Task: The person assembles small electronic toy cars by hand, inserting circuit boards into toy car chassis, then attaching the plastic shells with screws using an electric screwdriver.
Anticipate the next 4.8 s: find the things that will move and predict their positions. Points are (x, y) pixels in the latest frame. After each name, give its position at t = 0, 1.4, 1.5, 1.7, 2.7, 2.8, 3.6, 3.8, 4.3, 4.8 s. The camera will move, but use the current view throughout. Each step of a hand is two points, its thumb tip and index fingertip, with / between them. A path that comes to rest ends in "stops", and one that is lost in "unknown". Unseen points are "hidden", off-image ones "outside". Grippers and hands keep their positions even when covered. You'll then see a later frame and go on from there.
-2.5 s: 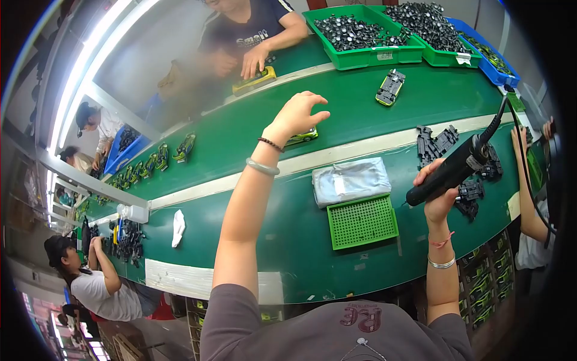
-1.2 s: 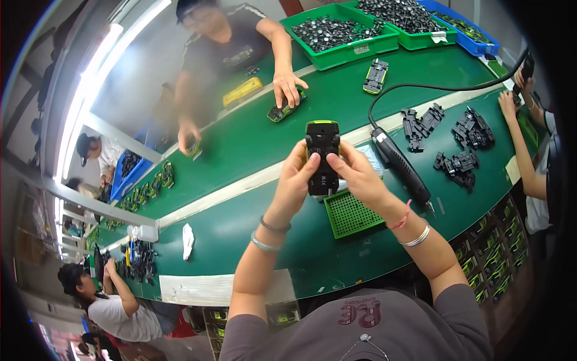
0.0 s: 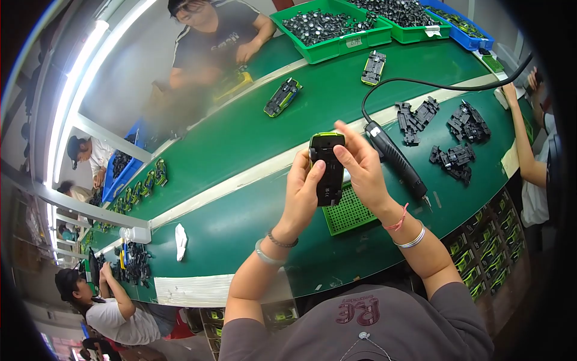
lime green and black toy car: (327, 168) (317, 159) (317, 158) (321, 153) (311, 142) (310, 143) (306, 150) (294, 147) (286, 144) (217, 166)
left hand: (319, 158)/(323, 149) (315, 154)/(311, 133) (312, 153)/(310, 133) (302, 152)/(323, 143) (296, 158)/(311, 136) (289, 155)/(312, 137) (282, 151)/(318, 145) (273, 148)/(307, 139) (269, 147)/(300, 135) (215, 173)/(213, 159)
right hand: (337, 150)/(332, 133) (329, 154)/(316, 146) (330, 154)/(317, 147) (335, 152)/(322, 140) (323, 181)/(329, 173) (325, 180)/(334, 161) (340, 208)/(336, 149) (339, 224)/(330, 170) (332, 224)/(324, 177) (351, 171)/(354, 165)

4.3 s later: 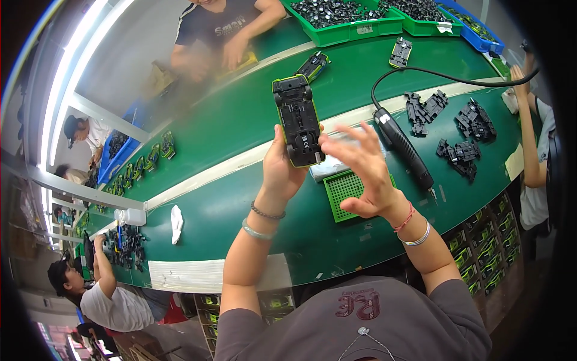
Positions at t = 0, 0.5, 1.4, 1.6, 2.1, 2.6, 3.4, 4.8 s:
black electric screwdriver: (404, 149) (404, 149) (404, 149) (404, 149) (404, 149) (396, 139) (391, 139) (440, 141)
lime green and black toy car: (298, 121) (215, 147) (187, 157) (164, 178) (153, 234) (165, 242) stops
lime green and black toy car: hidden hidden hidden hidden hidden hidden (277, 85) (347, 147)
left hand: (273, 127)/(306, 116) (212, 155)/(211, 140) (187, 167)/(182, 153) (168, 192)/(160, 179) (160, 243)/(149, 236) (213, 164)/(205, 156) (275, 97)/(268, 85) (352, 144)/(341, 141)
right hand: (341, 210)/(332, 160) (362, 155)/(364, 150) (381, 140)/(380, 147) (375, 145)/(371, 151) (404, 136)/(404, 137) (406, 166)/(413, 142) (397, 166)/(410, 148) (454, 176)/(412, 137)

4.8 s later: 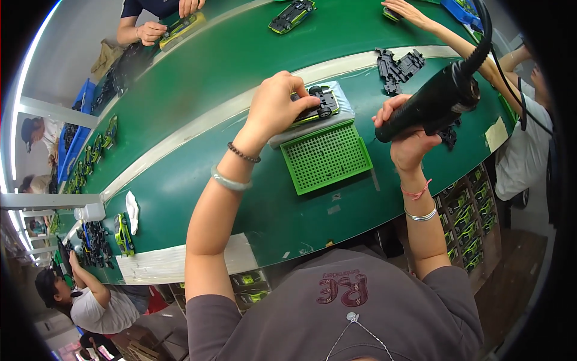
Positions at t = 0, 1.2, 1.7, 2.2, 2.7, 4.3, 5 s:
black electric screwdriver: (427, 104) (404, 93) (391, 90) (404, 32) (365, 27) (379, 70) (397, 52)
lime green and black toy car: (309, 106) (311, 105) (311, 105) (310, 105) (311, 106) hidden (296, 108)
left hand: (315, 102)/(302, 99) (318, 102)/(308, 89) stops
right hand: (443, 146)/(389, 96) (432, 140)/(361, 103) (413, 137)/(351, 107) (447, 78)/(356, 41) (397, 55)/(336, 49) (413, 107)/(346, 89) (450, 101)/(357, 64)

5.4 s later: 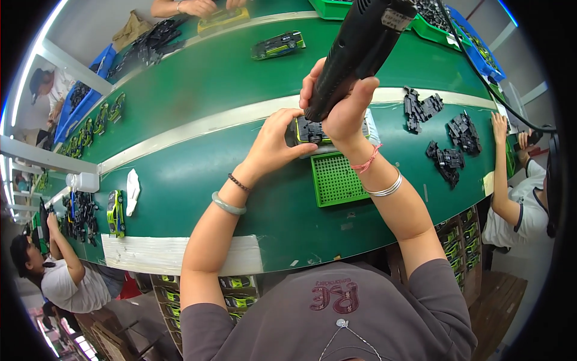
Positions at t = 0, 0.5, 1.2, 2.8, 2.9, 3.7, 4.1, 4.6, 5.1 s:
black electric screwdriver: (356, 54) (324, 54) (373, 55) (433, 117) (433, 116) (423, 109) (422, 101) (409, 97) (423, 103)
lime green and black toy car: (317, 131) (319, 130) (320, 128) (299, 69) (306, 68) (105, 202) (161, 321) (248, 334) (254, 344)
left hand: (313, 149)/(303, 112) (315, 148)/(303, 111) (313, 146)/(303, 113) (297, 59)/(293, 48) (305, 61)/(302, 50) (117, 206)/(102, 193) (176, 323)/(163, 325) (244, 331)/(251, 343) (188, 321)/(196, 325)
right hand: (385, 86)/(311, 75) (340, 72)/(296, 87) (409, 79)/(333, 73) (440, 142)/(402, 122) (439, 142)/(401, 122) (434, 127)/(402, 109) (442, 109)/(406, 92) (425, 108)/(391, 92) (431, 124)/(396, 111)

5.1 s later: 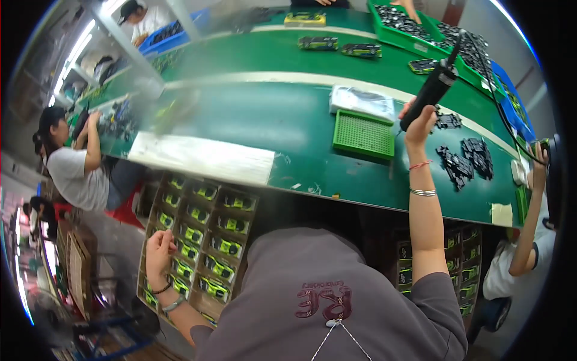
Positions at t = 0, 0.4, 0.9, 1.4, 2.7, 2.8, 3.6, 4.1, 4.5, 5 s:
black electric screwdriver: (430, 95) (431, 99) (433, 111) (434, 104) (425, 95) (424, 95) (441, 74) (428, 68) (410, 60) (419, 61)
lime green and black toy car: (362, 51) (362, 51) (368, 56) (369, 88) (366, 101) stops
left hand: (168, 231)/(172, 240) (291, 103)/(285, 96) (365, 60)/(367, 48) (362, 95)/(369, 80) (355, 112)/(366, 96) stops
right hand: (433, 107)/(411, 103) (437, 109)/(411, 108) (436, 121)/(409, 115) (436, 116)/(409, 113) (429, 114)/(395, 101) (428, 114)/(394, 101) (455, 96)/(410, 73) (434, 81)/(402, 74) (416, 63)/(391, 73) (425, 73)/(394, 72)

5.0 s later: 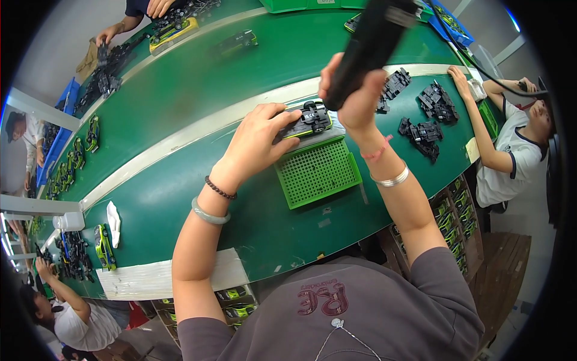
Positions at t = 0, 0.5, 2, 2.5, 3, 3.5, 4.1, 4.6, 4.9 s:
black electric screwdriver: (370, 50) (397, 105) (290, 45) (269, 51) (251, 53) (416, 96) (411, 102) (409, 107) (405, 102)
lime green and black toy car: (302, 122) (302, 121) (274, 131) (279, 130) (288, 124) (244, 112) (204, 97) (275, 64) (117, 149)
left hand: (293, 139)/(295, 114) (293, 140)/(297, 114) (270, 150)/(265, 114) (269, 152)/(266, 116) (271, 152)/(263, 119) (228, 123)/(225, 91) (225, 76)/(217, 58) (264, 79)/(268, 62) (118, 165)/(111, 151)
right hand: (392, 77)/(329, 72) (417, 144)/(350, 114) (320, 85)/(252, 84) (286, 78)/(245, 91) (266, 72)/(241, 96) (429, 124)/(384, 103) (420, 129)/(378, 112) (416, 135)/(376, 114) (412, 126)/(380, 108)

